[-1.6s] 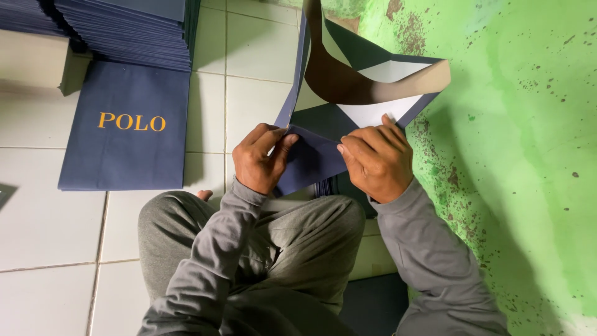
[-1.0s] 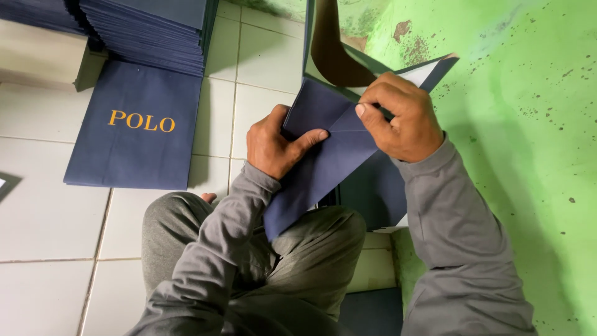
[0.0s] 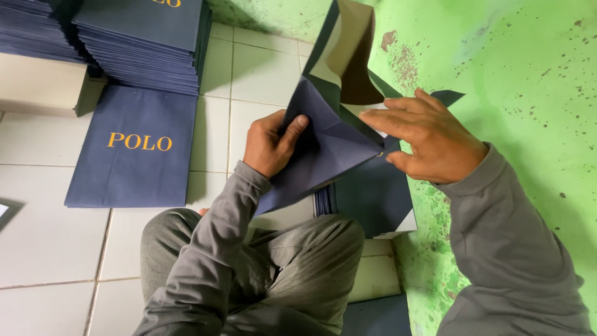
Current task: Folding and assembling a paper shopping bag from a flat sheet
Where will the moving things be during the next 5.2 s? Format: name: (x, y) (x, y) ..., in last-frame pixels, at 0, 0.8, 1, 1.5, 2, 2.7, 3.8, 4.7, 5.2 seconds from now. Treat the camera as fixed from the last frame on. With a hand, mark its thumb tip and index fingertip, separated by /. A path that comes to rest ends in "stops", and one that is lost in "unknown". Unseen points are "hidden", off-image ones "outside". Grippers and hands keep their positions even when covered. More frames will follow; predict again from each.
navy POLO paper bag: (336, 126) (335, 123) (335, 113) (320, 119) (333, 151) (353, 143) (335, 156) (302, 128) (291, 135)
left hand: (306, 119)/(289, 139) (294, 117)/(279, 134) (300, 118)/(295, 127) (290, 122)/(290, 103) (312, 134)/(315, 135) (350, 168)/(343, 141) (298, 120)/(301, 102) (269, 55)/(265, 31) (265, 182)/(239, 141)
right hand: (390, 160)/(363, 114) (358, 144)/(376, 123) (370, 131)/(373, 114) (380, 130)/(366, 115) (368, 137)/(357, 142) (367, 130)/(363, 139) (353, 107)/(354, 101) (359, 114)/(384, 129) (316, 182)/(323, 167)

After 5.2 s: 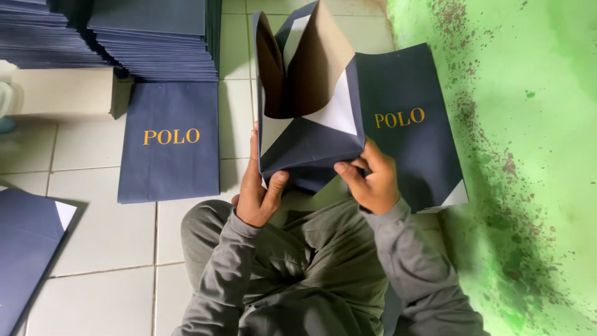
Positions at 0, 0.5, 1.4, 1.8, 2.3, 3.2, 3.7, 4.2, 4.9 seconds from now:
navy POLO paper bag: (306, 117) (316, 114) (313, 107) (308, 107) (313, 107) (315, 104) (342, 116) (335, 101) (331, 102)
left hand: (282, 172)/(250, 131) (271, 166)/(259, 133) (299, 150)/(266, 119) (304, 130)/(263, 105) (305, 118)/(280, 136) (313, 121)/(301, 87) (315, 118)/(308, 85) (288, 107)/(284, 81) (288, 118)/(281, 93)
right hand: (341, 164)/(347, 147) (324, 162)/(333, 144) (316, 117)/(322, 120) (304, 90)/(311, 98) (313, 89)/(325, 96) (321, 100)/(318, 93) (350, 83)/(338, 83) (393, 112)/(414, 68) (389, 120)/(373, 111)

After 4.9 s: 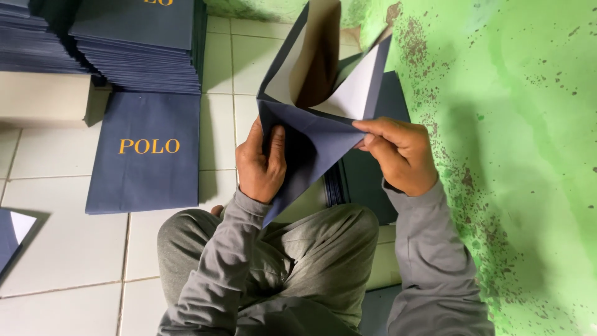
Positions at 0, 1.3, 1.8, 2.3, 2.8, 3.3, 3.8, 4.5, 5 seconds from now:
navy POLO paper bag: (317, 117) (333, 131) (335, 131) (359, 154) (356, 158) (349, 161) (352, 157) (349, 157) (340, 172)
left hand: (277, 130)/(271, 107) (295, 126)/(289, 103) (295, 122)/(295, 102) (348, 181)/(339, 127) (326, 146)/(331, 145) (345, 150)/(337, 101) (349, 154)/(340, 117) (335, 149)/(336, 133) (334, 183)/(372, 154)
right hand: (368, 134)/(354, 126) (334, 159)/(321, 154) (370, 140)/(344, 135) (360, 131)/(352, 140) (363, 184)/(373, 152) (382, 132)/(386, 137) (376, 140)/(379, 143) (427, 160)/(381, 137) (388, 137)/(381, 124)

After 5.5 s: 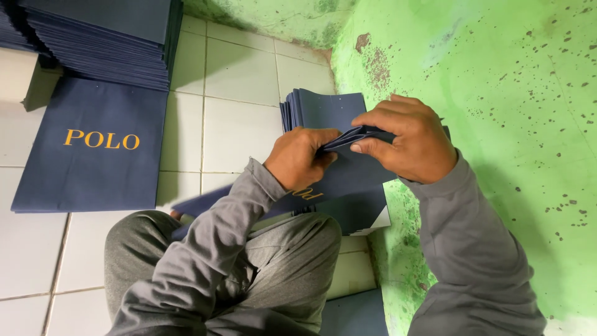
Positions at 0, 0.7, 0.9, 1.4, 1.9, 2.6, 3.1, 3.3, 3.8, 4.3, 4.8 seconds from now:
navy POLO paper bag: (322, 168) (308, 172) (294, 153) (256, 142) (265, 135) (235, 146) (225, 141) stops
left hand: (333, 156)/(342, 143) (300, 138)/(296, 143) (250, 126)/(250, 122) (192, 105)/(198, 103) (204, 106)/(200, 98) (195, 209)/(201, 198) (210, 198)/(209, 178) (219, 196)/(210, 168) (223, 186)/(202, 166) (173, 214)/(193, 177) (185, 203)/(192, 177)
right hand: (355, 141)/(356, 123) (307, 120)/(319, 129) (340, 101)/(344, 103) (327, 133)/(331, 134) (331, 121)/(334, 114) (272, 208)/(266, 195) (213, 191)/(212, 174) (215, 184)/(217, 166) (245, 191)/(261, 172) (263, 218)/(259, 185) (265, 199)/(257, 182)

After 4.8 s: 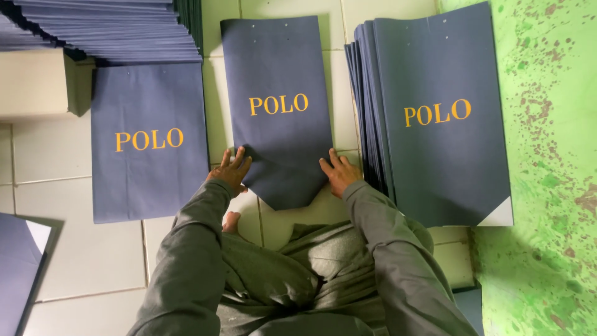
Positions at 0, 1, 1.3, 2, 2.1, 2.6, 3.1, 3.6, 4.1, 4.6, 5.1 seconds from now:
navy POLO paper bag: (280, 112) (279, 112) (280, 111) (280, 110) (281, 110) (281, 111) (280, 112) (278, 114) (280, 124) (282, 138) (286, 140)
left hand: (246, 191)/(249, 159) (245, 178)/(250, 156) (245, 172)/(253, 155) (249, 173)/(255, 156) (249, 172)/(255, 156) (247, 174)/(254, 157) (261, 161)/(253, 150) (257, 159)/(244, 147) (251, 165)/(236, 152) (247, 175)/(240, 166) (249, 186)/(248, 168)
right hand: (332, 180)/(321, 160) (331, 180)/(320, 159) (332, 179)/(321, 158) (332, 178)/(322, 159) (331, 178)/(322, 159) (331, 179)/(321, 160) (327, 161)/(326, 151) (321, 157)/(327, 149) (326, 166)/(337, 145) (324, 176)/(335, 160) (326, 175)/(340, 157)

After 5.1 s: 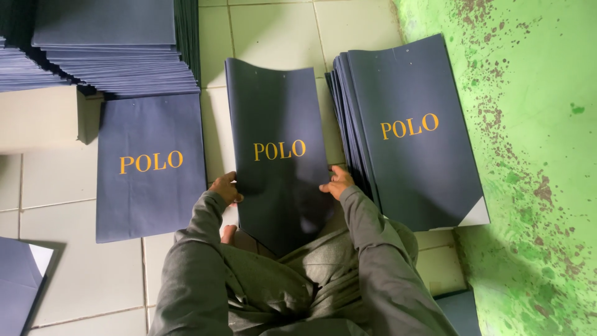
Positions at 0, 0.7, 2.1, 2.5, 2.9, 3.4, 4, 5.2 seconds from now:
navy POLO paper bag: (280, 157) (292, 129) (301, 278) outside (331, 328) (346, 291) (373, 211) (323, 258)
left hand: (247, 201)/(245, 185) (233, 192)/(236, 177) (201, 268)/(182, 197) outside/(184, 317) outside outside (265, 296)/(251, 250) (230, 226)/(249, 164)
right hand: (318, 188)/(330, 171) (334, 182)/(339, 169) (406, 279)/(356, 224) outside outside/(343, 334) (435, 243)/(431, 213) (475, 193)/(485, 146) outside/(376, 302)

